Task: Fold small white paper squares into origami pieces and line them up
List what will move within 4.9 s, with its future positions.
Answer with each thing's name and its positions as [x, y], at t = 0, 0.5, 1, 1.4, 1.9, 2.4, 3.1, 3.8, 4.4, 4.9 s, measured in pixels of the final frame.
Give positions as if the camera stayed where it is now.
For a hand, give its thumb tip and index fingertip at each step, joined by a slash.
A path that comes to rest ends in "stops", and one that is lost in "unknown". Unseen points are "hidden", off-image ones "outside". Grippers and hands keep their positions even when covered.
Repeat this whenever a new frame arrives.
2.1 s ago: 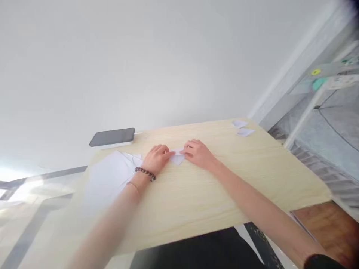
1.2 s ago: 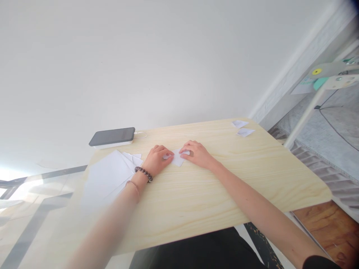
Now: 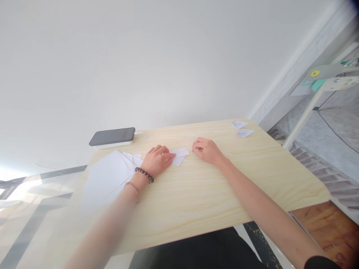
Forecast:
left hand: [172, 158]/[176, 157] [173, 158]/[180, 154] [175, 158]/[180, 155] [175, 159]/[177, 158] [173, 161]/[175, 159] [171, 160]/[172, 161] [170, 161]/[166, 166] [171, 160]/[178, 156] [171, 158]/[174, 157] [173, 158]/[175, 153]
right hand: [196, 149]/[194, 153] [183, 151]/[185, 151] [184, 149]/[190, 148] [184, 149]/[190, 147] [184, 149]/[190, 147] [184, 149]/[190, 147] [185, 149]/[190, 147] [184, 149]/[189, 147] [191, 147]/[189, 146] [184, 155]/[185, 152]

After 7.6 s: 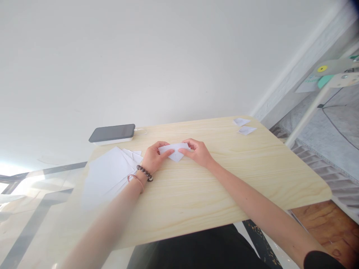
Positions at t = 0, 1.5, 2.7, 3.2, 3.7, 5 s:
right hand: [181, 151]/[181, 147] [186, 147]/[186, 150] [187, 151]/[186, 152] [187, 146]/[186, 145] [187, 149]/[186, 150] [185, 149]/[181, 146]

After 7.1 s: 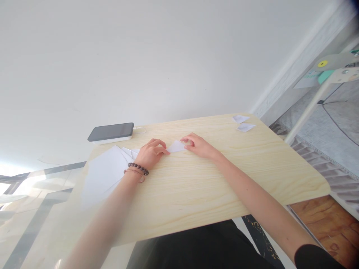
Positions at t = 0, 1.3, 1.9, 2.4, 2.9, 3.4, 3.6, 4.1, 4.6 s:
left hand: [165, 152]/[169, 155] [166, 152]/[172, 154] [166, 153]/[172, 154] [171, 151]/[173, 148] [171, 151]/[173, 149] [172, 151]/[173, 151] [171, 151]/[173, 151] [168, 149]/[170, 150] [168, 150]/[169, 150]
right hand: [187, 147]/[181, 142] [192, 147]/[182, 138] [193, 146]/[183, 138] [184, 151]/[179, 145] [182, 148]/[177, 148] [178, 150]/[175, 150] [179, 150]/[176, 151] [187, 145]/[184, 145] [187, 146]/[183, 146]

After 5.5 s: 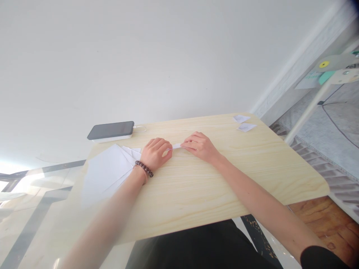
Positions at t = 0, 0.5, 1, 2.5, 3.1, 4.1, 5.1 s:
left hand: [170, 150]/[172, 150] [172, 150]/[174, 151] [169, 149]/[171, 150] [171, 148]/[172, 147] [172, 150]/[172, 142] stops
right hand: [185, 148]/[181, 148] [186, 147]/[178, 146] [187, 144]/[181, 140] [186, 142]/[183, 140] [183, 145]/[177, 143] [183, 146]/[179, 145] [183, 144]/[181, 137]

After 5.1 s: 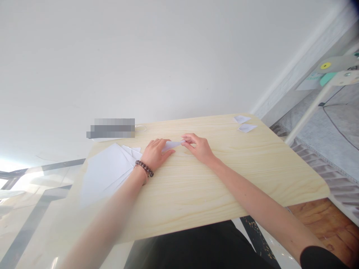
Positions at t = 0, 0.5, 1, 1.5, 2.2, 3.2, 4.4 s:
folded white origami paper: [173, 144] [171, 142] [174, 142] [172, 145] [166, 148] [165, 160] [166, 162]
left hand: [173, 151]/[171, 143] [172, 148]/[170, 149] [173, 152]/[175, 149] [173, 149]/[171, 153] [172, 147]/[170, 143] [174, 150]/[173, 153] [176, 153]/[175, 156]
right hand: [184, 144]/[181, 137] [185, 143]/[183, 142] [188, 138]/[187, 138] [185, 144]/[183, 143] [181, 151]/[176, 150] [179, 153]/[179, 155] [180, 156]/[180, 160]

